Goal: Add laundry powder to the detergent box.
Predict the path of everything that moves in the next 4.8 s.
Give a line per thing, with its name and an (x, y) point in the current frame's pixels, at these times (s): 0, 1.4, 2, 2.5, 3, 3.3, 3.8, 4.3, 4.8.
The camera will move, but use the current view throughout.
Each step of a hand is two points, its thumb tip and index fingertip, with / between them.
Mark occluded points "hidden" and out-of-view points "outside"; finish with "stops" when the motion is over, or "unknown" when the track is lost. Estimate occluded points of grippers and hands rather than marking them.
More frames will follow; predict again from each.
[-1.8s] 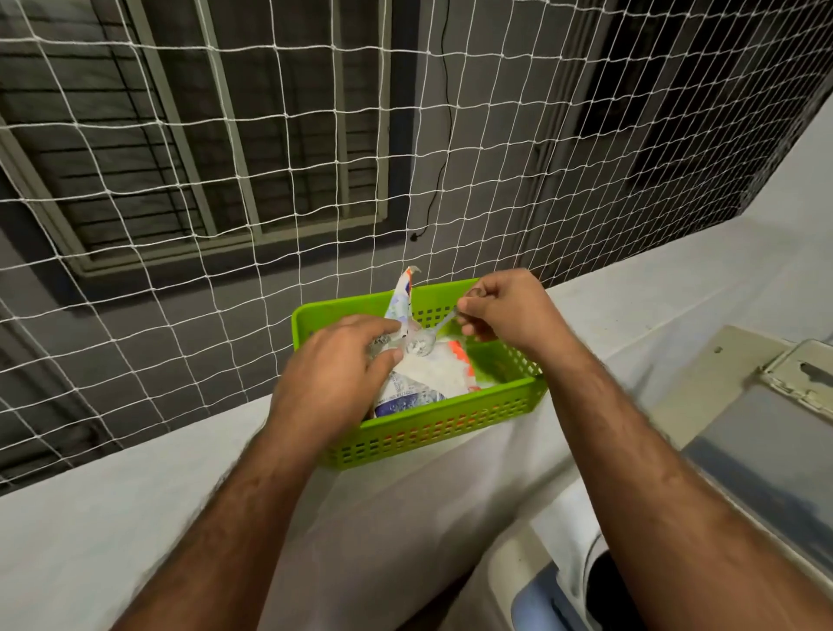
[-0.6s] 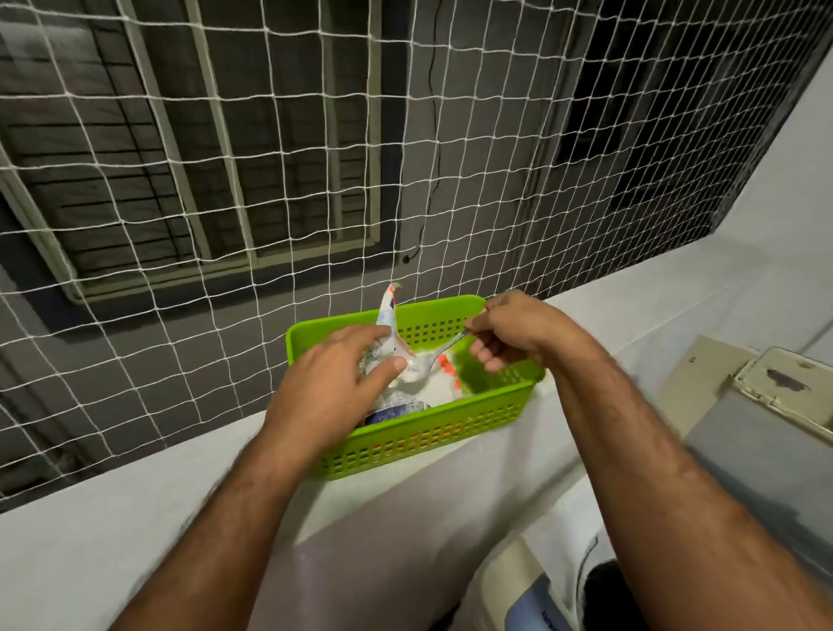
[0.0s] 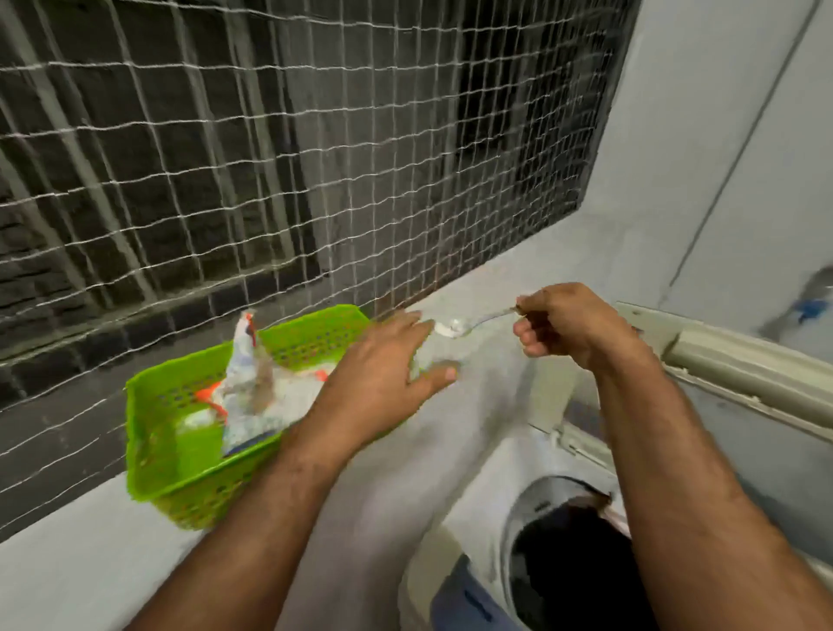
metal spoon: (479, 320) (699, 533) (690, 523) (612, 413) (389, 331) (317, 358) (311, 370) (280, 397) (295, 363)
left hand: (463, 369)/(435, 317) (622, 584)/(628, 522) (630, 574)/(631, 518) (579, 467)/(570, 402) (338, 404)/(318, 320) (289, 442)/(271, 334) (291, 442)/(272, 340) stops
right hand: (516, 304)/(520, 312) (739, 539)/(727, 550) (711, 527)/(700, 529) (660, 421)/(648, 421) (427, 304)/(421, 311) (329, 322)/(330, 337) (317, 331)/(318, 347) (278, 374)/(274, 388) (313, 327)/(308, 337)

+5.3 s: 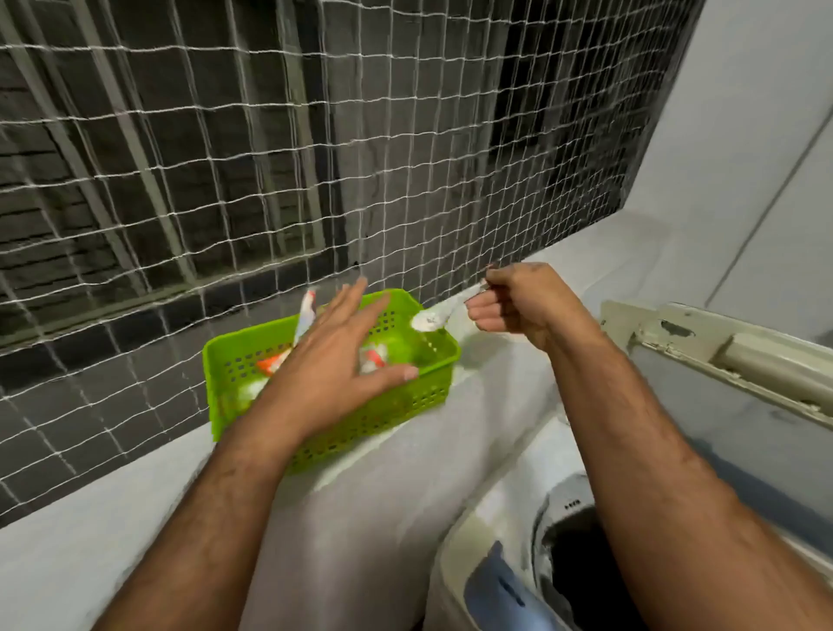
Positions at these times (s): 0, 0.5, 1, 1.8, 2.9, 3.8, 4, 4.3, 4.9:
metal spoon: (456, 306) (713, 397) (790, 536) (733, 536) (556, 327) (344, 342) (342, 356) (340, 370) (371, 340)
left hand: (425, 370)/(392, 286) (664, 437)/(638, 360) (707, 561)/(683, 495) (678, 576)/(664, 516) (546, 373)/(520, 299) (335, 419)/(318, 308) (340, 419)/(321, 311) (335, 417)/(320, 313) (339, 423)/(323, 306)
right hand: (486, 275)/(479, 285) (767, 387)/(754, 396) outside (744, 536)/(737, 540) (603, 312)/(594, 315) (357, 322)/(353, 330) (352, 338)/(348, 342) (343, 353)/(344, 359) (403, 303)/(399, 312)

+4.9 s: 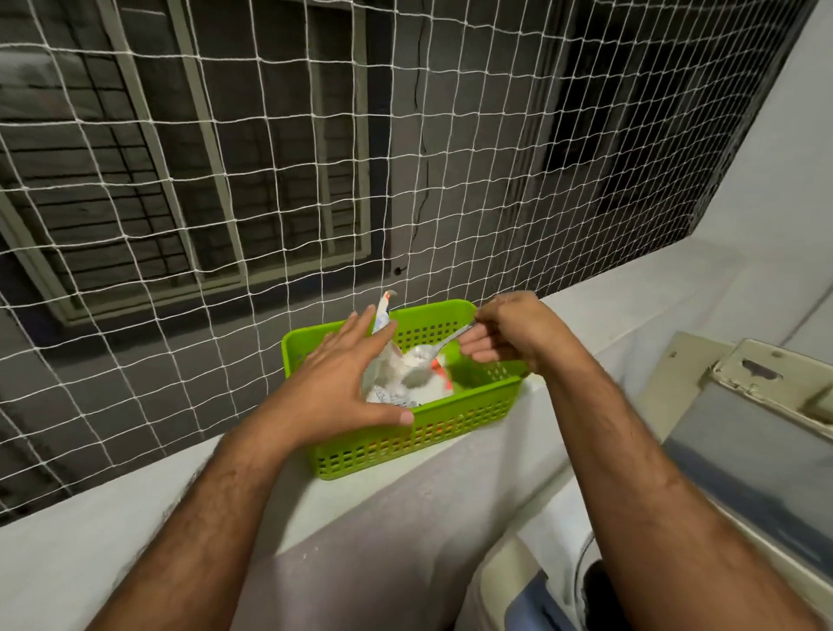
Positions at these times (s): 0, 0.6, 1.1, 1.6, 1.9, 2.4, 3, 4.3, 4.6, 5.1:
metal spoon: (440, 349) (679, 377) outside (801, 601) (796, 590) outside (601, 341) (431, 363) (405, 369) (413, 355)
left hand: (419, 429)/(400, 311) (664, 432)/(625, 338) (785, 570)/(744, 498) outside/(720, 566) outside/(717, 564) (763, 600)/(728, 524) (605, 388)/(564, 314) (418, 414)/(389, 309) stops
right hand: (475, 315)/(471, 324) (732, 371)/(719, 381) outside outside (813, 589)/(805, 598) outside (660, 334)/(652, 336) (436, 324)/(438, 341) (404, 342)/(403, 362) (424, 326)/(422, 338)

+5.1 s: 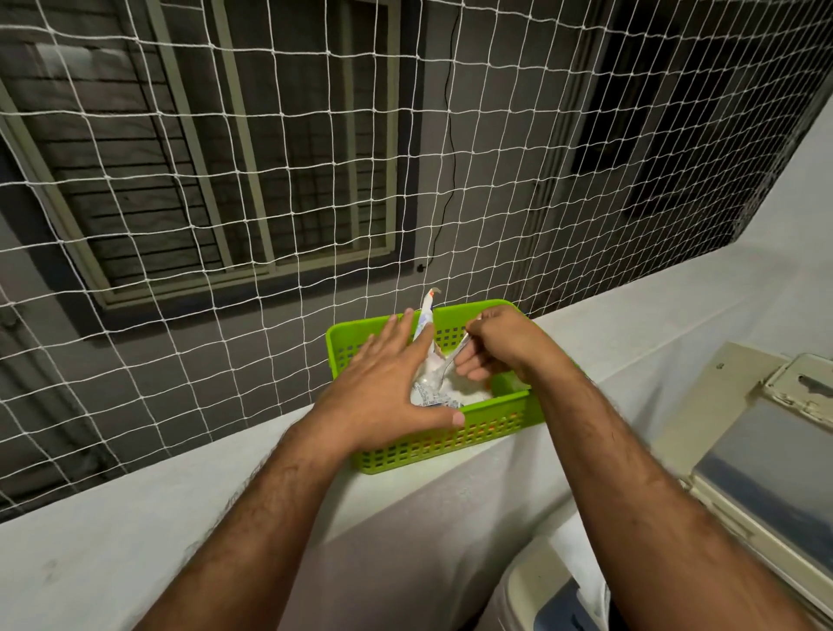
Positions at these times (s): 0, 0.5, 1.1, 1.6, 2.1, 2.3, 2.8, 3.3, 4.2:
metal spoon: (454, 354) (495, 334) (754, 402) outside outside outside outside outside (647, 352)
left hand: (468, 414)/(438, 309) (470, 418)/(436, 312) (713, 460)/(683, 356) outside/(817, 535) outside/(781, 584) outside/(775, 586) outside/(773, 590) outside/(770, 585) (623, 403)/(590, 325)
right hand: (466, 325)/(465, 337) (527, 301)/(522, 311) (806, 385)/(789, 396) outside outside outside outside outside (698, 352)/(693, 349)

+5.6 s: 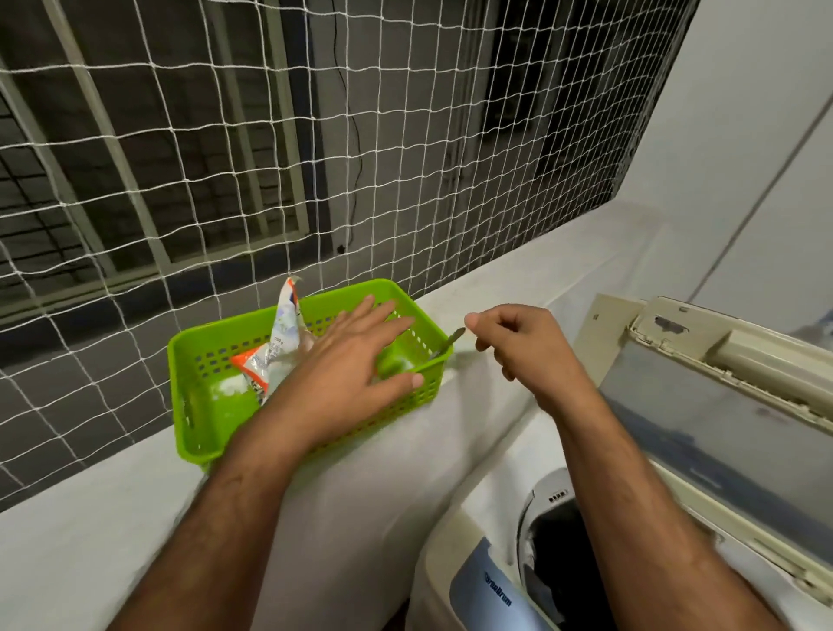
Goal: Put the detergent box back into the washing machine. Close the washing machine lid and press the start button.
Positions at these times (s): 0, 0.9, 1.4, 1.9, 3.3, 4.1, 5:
white detergent box: (671, 524) (671, 524) (671, 524) (667, 527) (669, 515) (684, 512) (679, 516)
left hand: (423, 380)/(418, 311) (689, 534)/(672, 490) (660, 520)/(638, 506) (633, 505)/(633, 516) (653, 434)/(655, 472) (669, 480)/(665, 488) (793, 361)/(769, 321)
right hand: (468, 315)/(471, 337) (769, 552)/(807, 588) (740, 571)/(735, 579) (699, 559)/(684, 577) (800, 518)/(702, 495) (752, 529)/(763, 565) outside

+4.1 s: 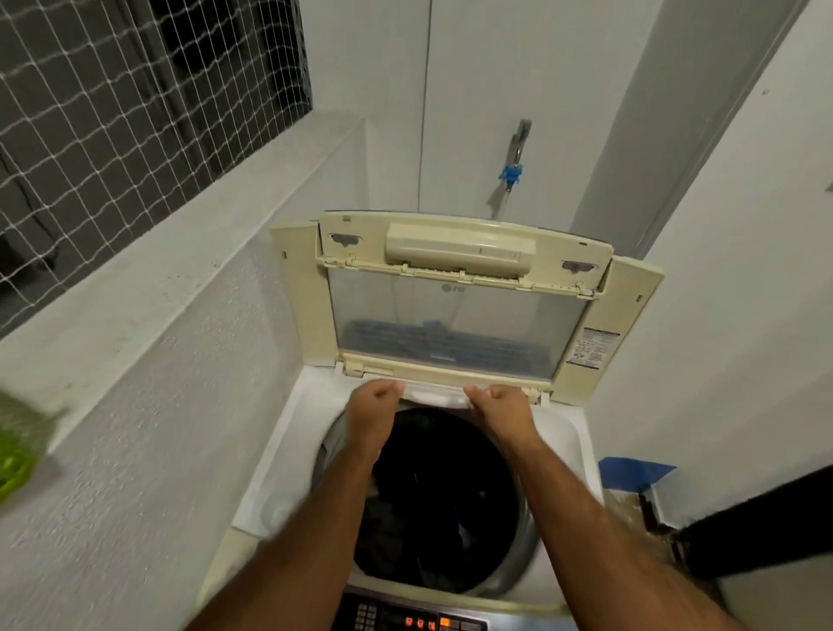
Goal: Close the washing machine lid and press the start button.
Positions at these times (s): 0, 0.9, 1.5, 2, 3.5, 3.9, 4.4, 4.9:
washing machine lid with window: (456, 306) (451, 303) (445, 307) (442, 357) (427, 461) stops
left hand: (401, 383)/(403, 390) (431, 237)/(412, 204) (415, 248)/(405, 226) (393, 343)/(383, 330) (375, 587)/(366, 568) outside/(366, 551) outside/(367, 552) outside/(335, 607)
right hand: (468, 387)/(478, 414) (493, 225)/(505, 226) (499, 240)/(508, 250) (491, 352)/(501, 353) (479, 629)/(461, 606) outside/(466, 579) outside/(462, 590) outside

